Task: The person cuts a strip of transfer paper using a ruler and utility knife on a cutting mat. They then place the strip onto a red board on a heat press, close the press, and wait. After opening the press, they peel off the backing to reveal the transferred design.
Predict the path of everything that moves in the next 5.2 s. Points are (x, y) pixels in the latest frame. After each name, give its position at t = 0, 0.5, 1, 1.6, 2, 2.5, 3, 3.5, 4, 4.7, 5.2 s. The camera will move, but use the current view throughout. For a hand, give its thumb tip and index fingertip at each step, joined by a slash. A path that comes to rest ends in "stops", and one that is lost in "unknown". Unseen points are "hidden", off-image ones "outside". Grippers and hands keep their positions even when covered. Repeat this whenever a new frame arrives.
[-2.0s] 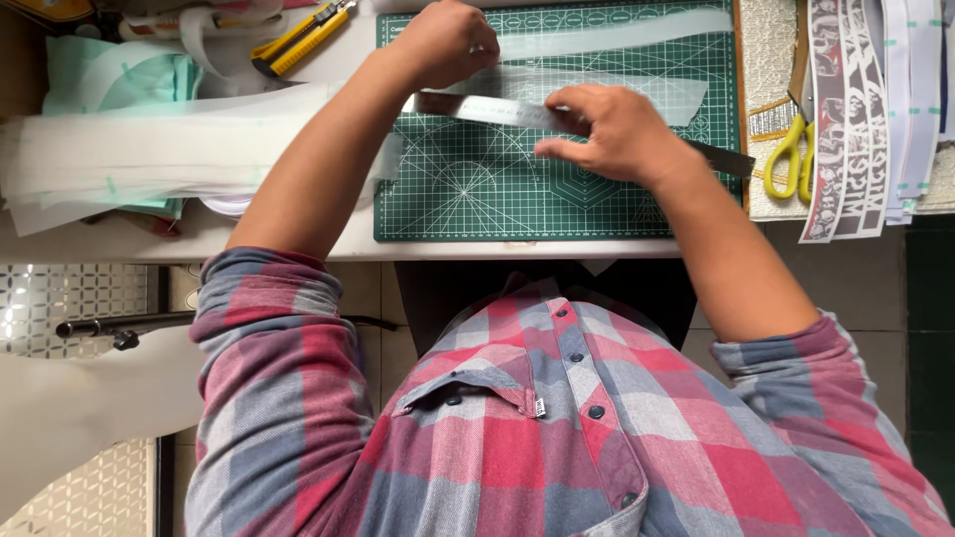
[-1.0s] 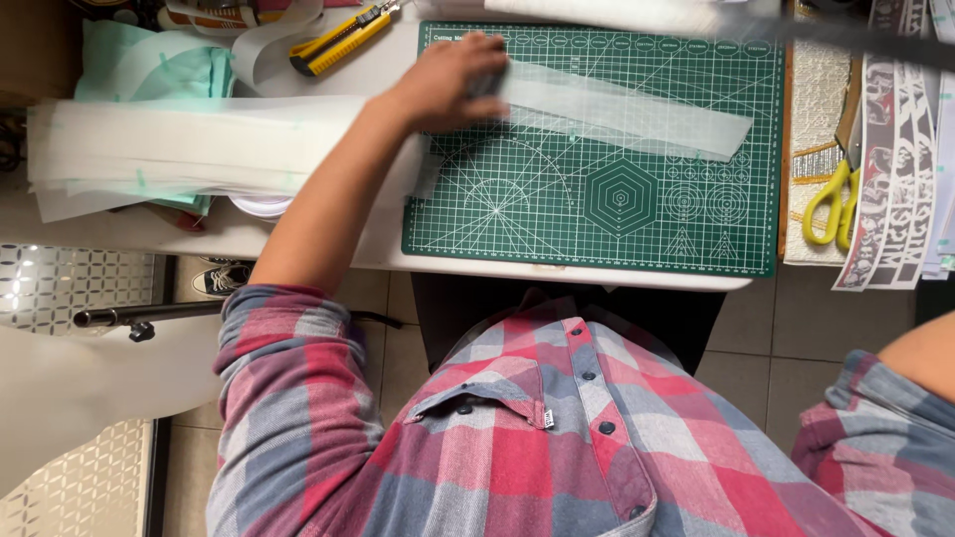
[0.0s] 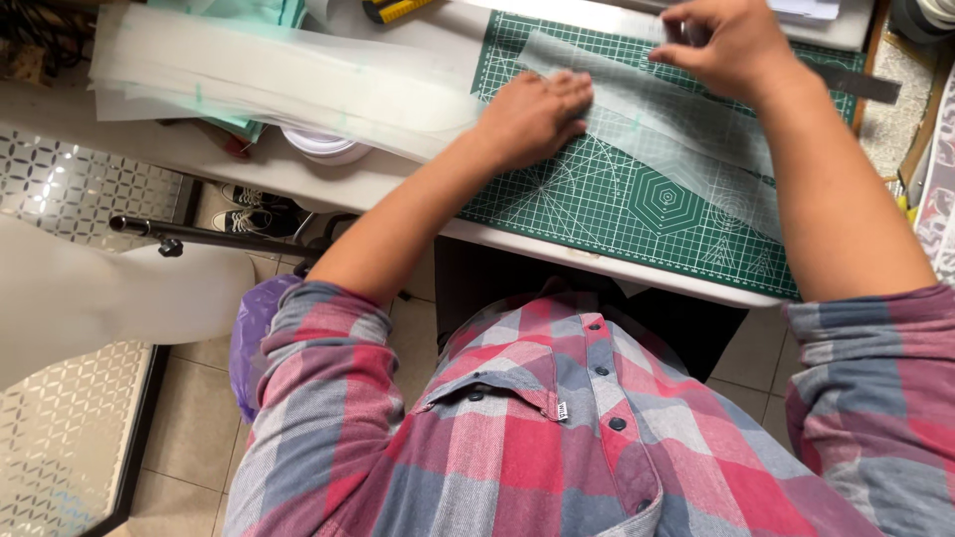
long steel ruler: (701, 30) (605, 46) stops
translucent paper strip: (657, 104) (657, 104) (708, 175) (649, 156) (346, 56) (338, 76) hidden hidden hidden hidden hidden
narrow translucent paper strip: (664, 154) (607, 98) (629, 136) (633, 155) (345, 76) (337, 91) hidden hidden hidden hidden hidden
left hand: (586, 126)/(589, 90) (571, 125)/(541, 47) (592, 131)/(542, 47) (561, 90)/(573, 87) (241, 17)/(222, 5) (222, 25)/outside (394, 137)/(439, 26) (391, 137)/(430, 50) (515, 175)/(554, 56) (633, 174)/(647, 115) (653, 164)/(630, 94)
right hand: (648, 57)/(668, 28) (603, 132)/(621, 83) (609, 136)/(616, 128) (578, 162)/(587, 131) (604, 161)/(629, 99) (651, 169)/(674, 114) (681, 222)/(706, 174) (705, 256)/(737, 217) (706, 245)/(739, 211) (668, 188)/(713, 145) (694, 237)/(721, 176)

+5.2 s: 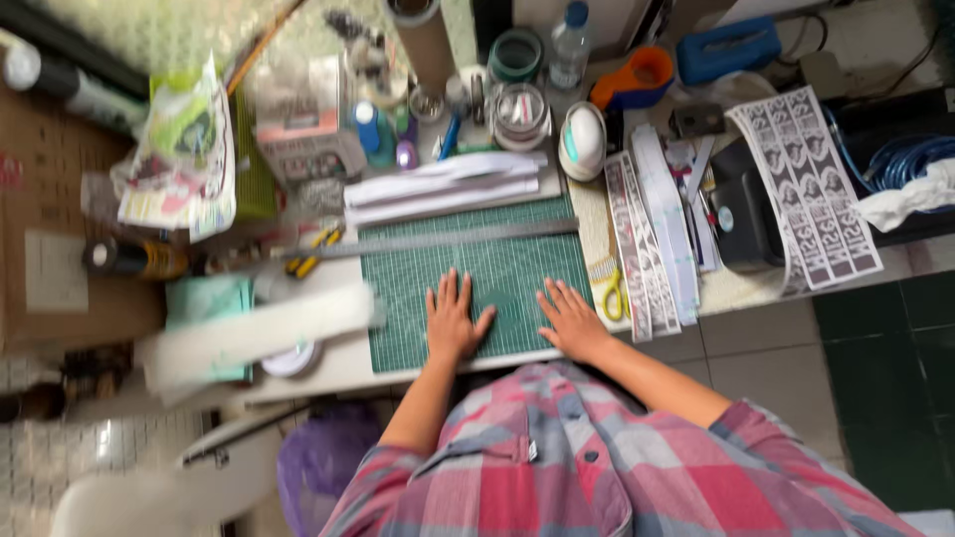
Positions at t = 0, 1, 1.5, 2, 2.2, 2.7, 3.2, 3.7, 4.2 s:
left hand: (493, 309)/(464, 274) (495, 299)/(466, 262) (494, 302)/(464, 264) (491, 312)/(464, 275) (496, 305)/(470, 272) (697, 351)/(698, 342) (831, 363)/(821, 360) outside outside
right hand: (540, 333)/(539, 292) (553, 345)/(537, 302) (552, 347)/(535, 305) (594, 359)/(585, 328) (659, 376)/(658, 353) (785, 510)/(787, 498) (834, 489)/(827, 484) outside outside

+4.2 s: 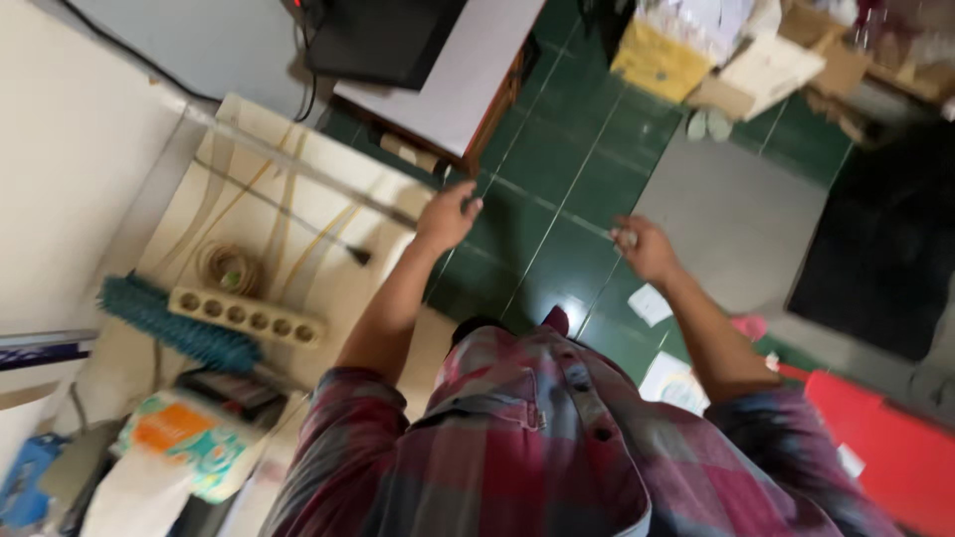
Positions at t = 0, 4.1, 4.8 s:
large white paper sheet: (463, 82) (463, 82) (516, 115)
left hand: (482, 199)/(475, 179) (598, 75)/(585, 83) (576, 150)/(551, 125)
right hand: (610, 233)/(615, 221) outside (635, 57)/(602, 38)

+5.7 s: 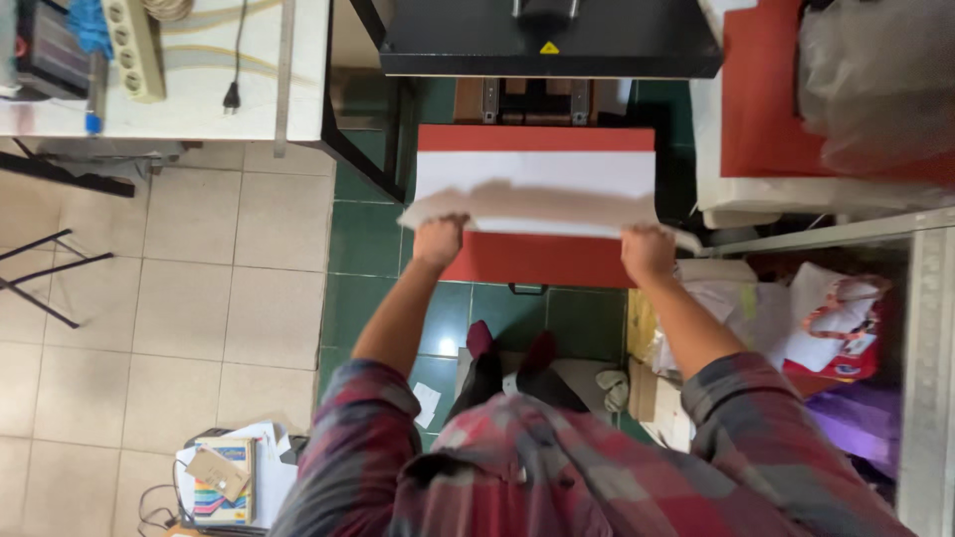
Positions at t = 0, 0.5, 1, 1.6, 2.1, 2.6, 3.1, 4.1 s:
large white paper sheet: (540, 194) (574, 109) (546, 117) (523, 139) (546, 130) (741, 98) (705, 106) (607, 30)
left hand: (460, 218)/(474, 206) (440, 87)/(436, 89) (450, 150)/(441, 143) (440, 32)/(439, 13) (559, 242)/(575, 172) (591, 98)/(589, 87) (507, 27)/(574, 82) outside
right hand: (623, 230)/(621, 233) (719, 80)/(721, 80) (640, 154)/(644, 152) (590, 125)/(627, 81) (677, 29)/(688, 15) outside (907, 30)/(907, 25) outside

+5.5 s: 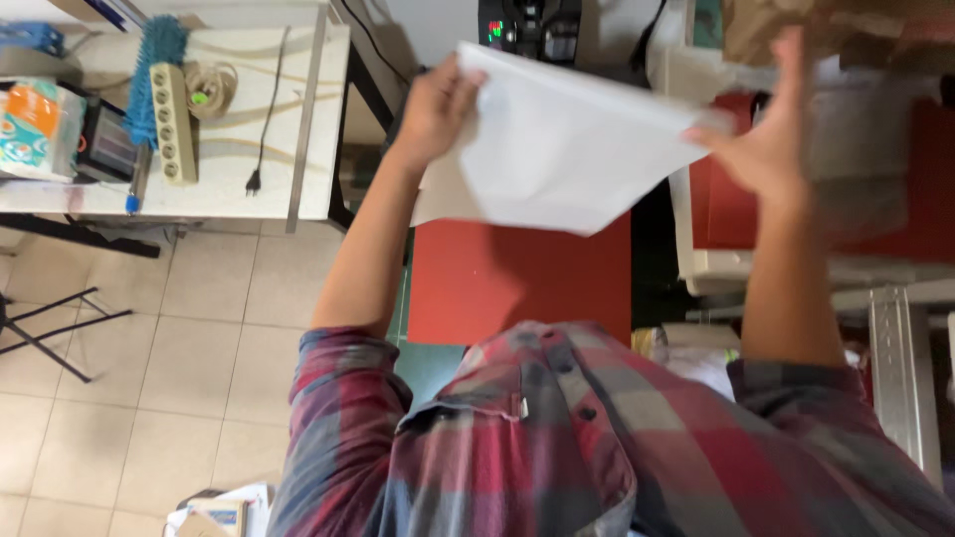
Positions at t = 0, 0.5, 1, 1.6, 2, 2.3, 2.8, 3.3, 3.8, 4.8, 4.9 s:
large white paper sheet: (560, 146) (526, 143) (542, 139) (409, 180) (252, 160) (243, 135) (248, 110) (271, 116) (273, 147) stops
left hand: (485, 70)/(487, 71) (366, 91)/(311, 43) (467, 196)/(460, 188) (366, 220)/(365, 206) (212, 179)/(218, 167) (199, 148)/(206, 139) (202, 103)/(207, 107) (219, 121)/(219, 125) (242, 207)/(238, 190) (432, 331)/(427, 339) (446, 349)/(438, 347)
right hand: (680, 137)/(766, 37) (580, 92)/(582, 84) (618, 46)/(608, 35) (454, 144)/(450, 108) (337, 132)/(339, 102) (305, 77)/(311, 74) (298, 128)/(330, 123) (325, 139)/(352, 132) (369, 246)/(388, 255) (538, 377)/(540, 383) (552, 374)/(555, 377)

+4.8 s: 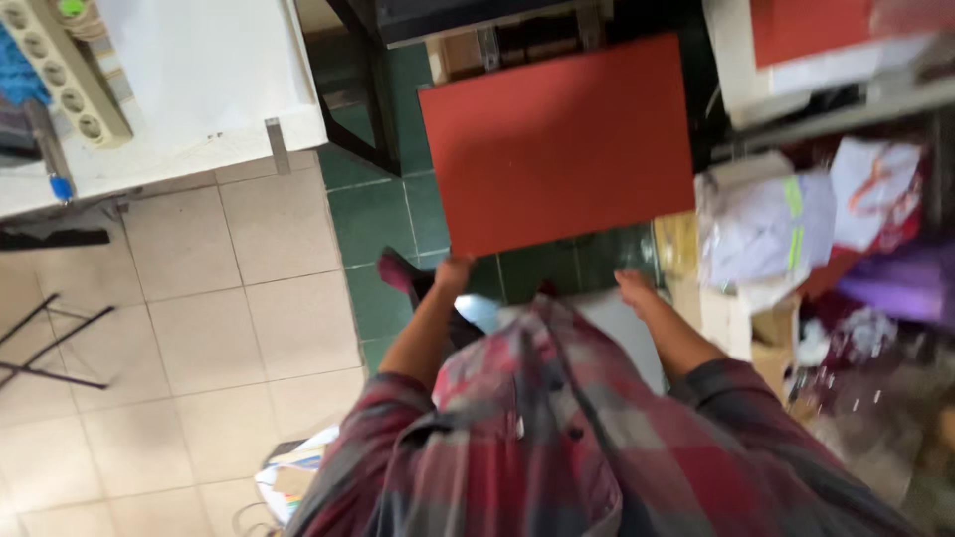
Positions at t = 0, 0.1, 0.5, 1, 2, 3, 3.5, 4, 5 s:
left hand: (482, 241)/(474, 250) (504, 257)/(489, 256) (452, 324)/(439, 314) (321, 386)/(324, 384) outside outside outside outside outside
right hand: (604, 259)/(604, 264) (619, 253)/(618, 255) (583, 239)/(584, 237) (450, 242)/(453, 241) outside outside outside outside outside

